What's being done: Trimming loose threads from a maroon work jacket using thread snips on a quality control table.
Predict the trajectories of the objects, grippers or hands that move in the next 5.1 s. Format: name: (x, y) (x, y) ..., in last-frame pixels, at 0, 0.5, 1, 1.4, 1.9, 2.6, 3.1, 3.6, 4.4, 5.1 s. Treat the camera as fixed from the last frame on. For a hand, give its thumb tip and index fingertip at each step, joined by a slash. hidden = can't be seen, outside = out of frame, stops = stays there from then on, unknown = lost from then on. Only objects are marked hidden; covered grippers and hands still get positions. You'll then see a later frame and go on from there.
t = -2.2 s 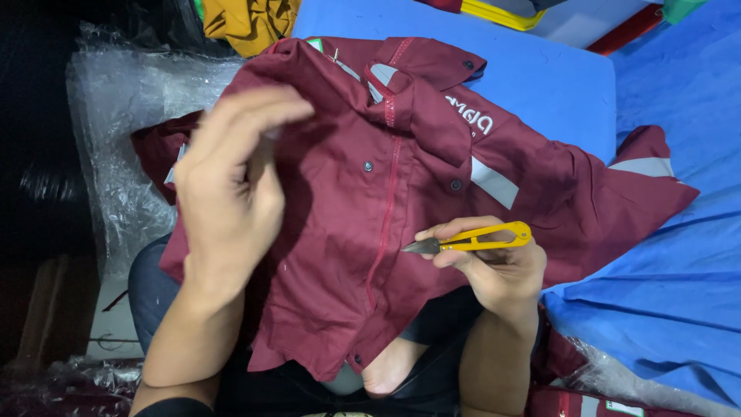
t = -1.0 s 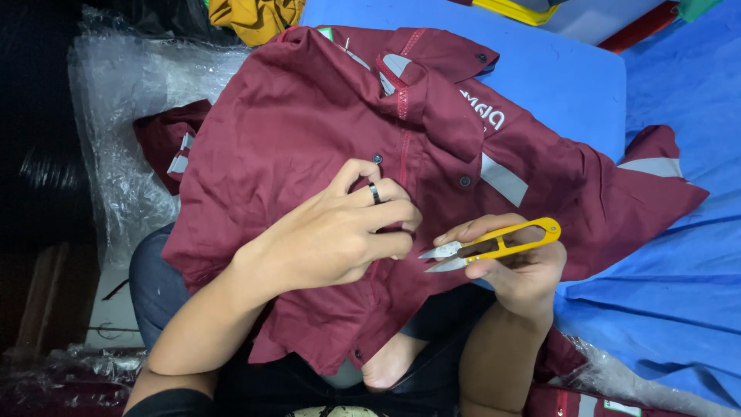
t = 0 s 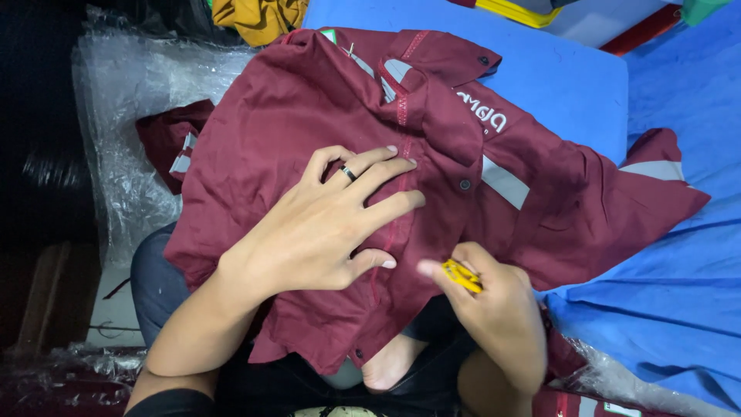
yellow thread snips: (462, 276) (480, 259) (490, 254) (554, 279) (490, 253) (481, 262) (482, 259) (475, 262) (472, 258) (470, 260)
left hand: (388, 264)/(415, 201) (386, 244)/(426, 189) (407, 246)/(415, 216) (407, 250)/(429, 219) (405, 252)/(431, 194) (396, 251)/(407, 239) (412, 236)/(408, 248) (414, 247)/(411, 245) (407, 242)/(411, 241) (387, 230)/(403, 243)
right hand: (422, 271)/(455, 273) (451, 243)/(471, 254) (448, 240)/(473, 260) (580, 261)/(516, 229) (487, 227)/(460, 224) (473, 231)/(446, 243) (471, 228)/(447, 242) (431, 285)/(441, 246) (425, 283)/(440, 240) (422, 283)/(437, 241)

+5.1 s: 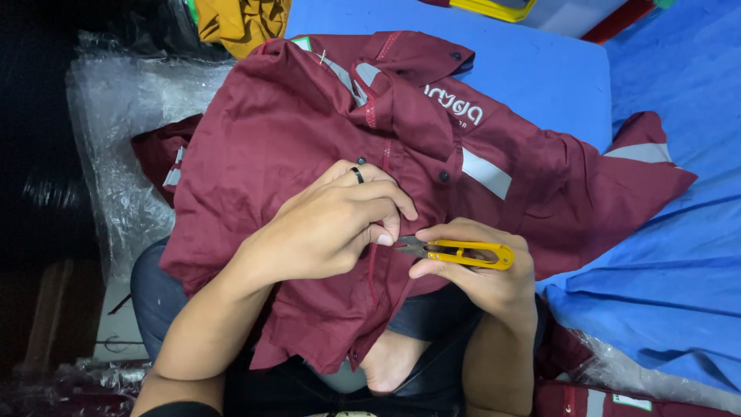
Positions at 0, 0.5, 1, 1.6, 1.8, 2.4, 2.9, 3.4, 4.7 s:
yellow thread snips: (456, 251) (455, 257) (458, 263) (479, 268) (439, 283) (489, 250) (451, 207) (492, 222) (472, 213)
left hand: (372, 226)/(389, 238) (361, 228)/(385, 246) (379, 246)/(378, 251) (403, 234)/(400, 222) (402, 234)/(404, 219) (377, 211)/(357, 211) (356, 196)/(401, 165) (403, 223)/(389, 177) (372, 196)/(383, 203)
right hand: (411, 277)/(423, 234) (414, 280)/(422, 243) (417, 293)/(423, 252) (445, 257)/(443, 262) (408, 263)/(445, 278) (456, 215)/(463, 232) (418, 198)/(452, 191) (470, 198)/(468, 190) (442, 195)/(440, 200)

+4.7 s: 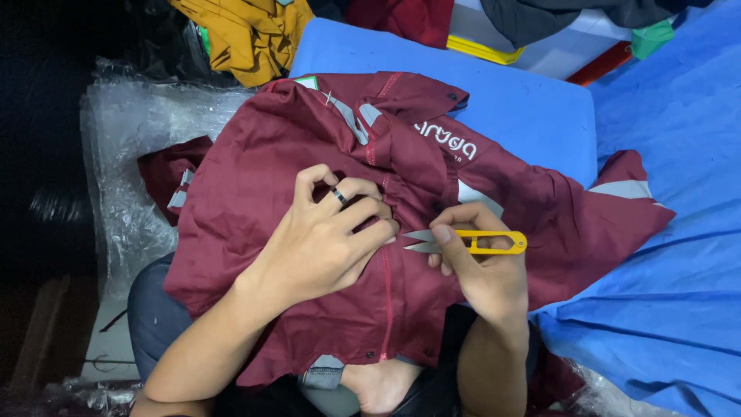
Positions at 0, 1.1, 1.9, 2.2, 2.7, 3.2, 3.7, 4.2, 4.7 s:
yellow thread snips: (467, 242) (462, 227) (461, 226) (458, 233) (461, 233) (459, 283) (442, 297) (444, 370) (465, 284)
left hand: (373, 225)/(382, 232) (392, 230)/(387, 227) (391, 232)/(385, 233) (355, 180)/(347, 204) (382, 257)/(383, 266) (392, 259)/(384, 258) (394, 258)/(402, 260) (396, 255)/(403, 257) (396, 253)/(400, 247)
right hand: (438, 225)/(437, 229) (434, 236)/(434, 228) (435, 235)/(435, 227) (434, 247)/(431, 233) (433, 248)/(431, 233) (434, 303)/(428, 290) (412, 308)/(417, 266) (411, 363)/(402, 347) (440, 270)/(458, 276)

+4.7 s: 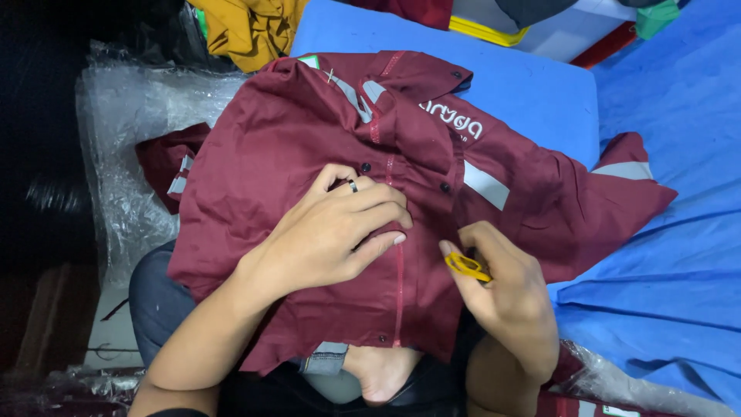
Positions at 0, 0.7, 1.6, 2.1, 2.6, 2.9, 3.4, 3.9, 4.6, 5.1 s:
yellow thread snips: (468, 266) (487, 239) (490, 236) (553, 271) (481, 237) (482, 231) (474, 232) (475, 228) (502, 234) (483, 263)
left hand: (399, 235)/(403, 229) (420, 261)/(397, 230) (407, 232)/(401, 234) (404, 228)/(402, 228) (404, 230)/(404, 227) (404, 228)/(402, 228) (405, 227)/(397, 230) (403, 228)/(398, 229) (401, 229)/(393, 229) (410, 272)/(429, 208)
right hand: (443, 252)/(461, 258) (441, 233)/(469, 250) (443, 231)/(465, 249) (613, 251)/(503, 249) (441, 261)/(448, 229) (441, 246)/(450, 220) (436, 248)/(442, 233) (436, 240)/(443, 239) (475, 238)/(459, 247) (448, 275)/(467, 256)

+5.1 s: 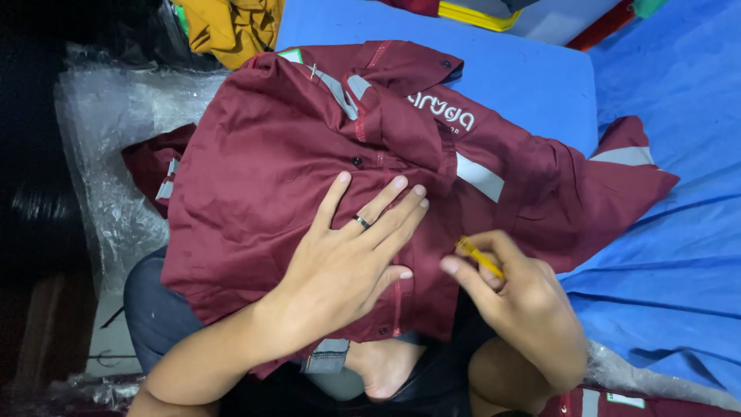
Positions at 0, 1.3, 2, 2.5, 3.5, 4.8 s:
yellow thread snips: (480, 257) (440, 201) (436, 262) (434, 242) (479, 219) (456, 201)
left hand: (406, 270)/(423, 203) (332, 173)/(351, 147) (398, 252)/(397, 212) (401, 245)/(398, 216) (373, 198)/(379, 213) (388, 204)/(383, 212)
right hand: (446, 271)/(464, 251) (436, 193)/(445, 196) (411, 263)/(414, 234) (404, 240)/(416, 226) (456, 211)/(446, 206) (423, 210)/(426, 198)

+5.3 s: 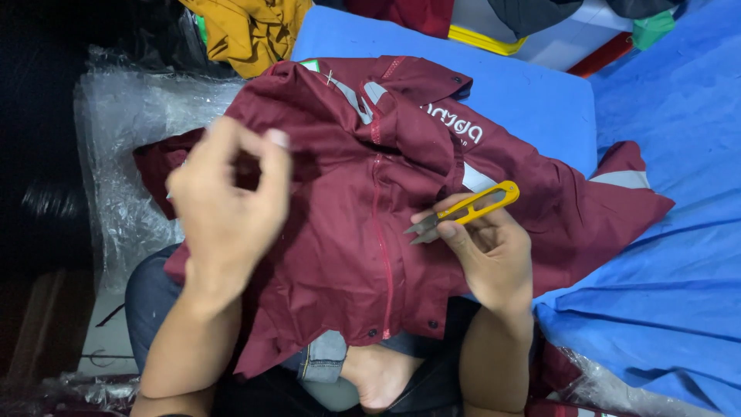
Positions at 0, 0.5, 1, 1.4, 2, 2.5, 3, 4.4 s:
yellow thread snips: (464, 212) (490, 262) (464, 256) (461, 240) (480, 268) (428, 296) (465, 299) (461, 261)
maroon work jacket: (390, 204) (389, 204) (387, 185) (394, 191) (395, 198) stops
left hand: (269, 133)/(259, 164) (388, 221)/(338, 167) (341, 121)/(333, 130) (368, 206)/(386, 207) (399, 269)/(421, 211) (393, 268)/(420, 209) (393, 269)/(420, 210) (412, 226)/(401, 224)
right hand: (442, 223)/(440, 210) (463, 259)/(461, 257) (435, 240)/(455, 260) (432, 230)/(448, 236) (477, 269)/(455, 244) (437, 270)/(408, 264) (430, 273)/(417, 260) (448, 220)/(438, 224)

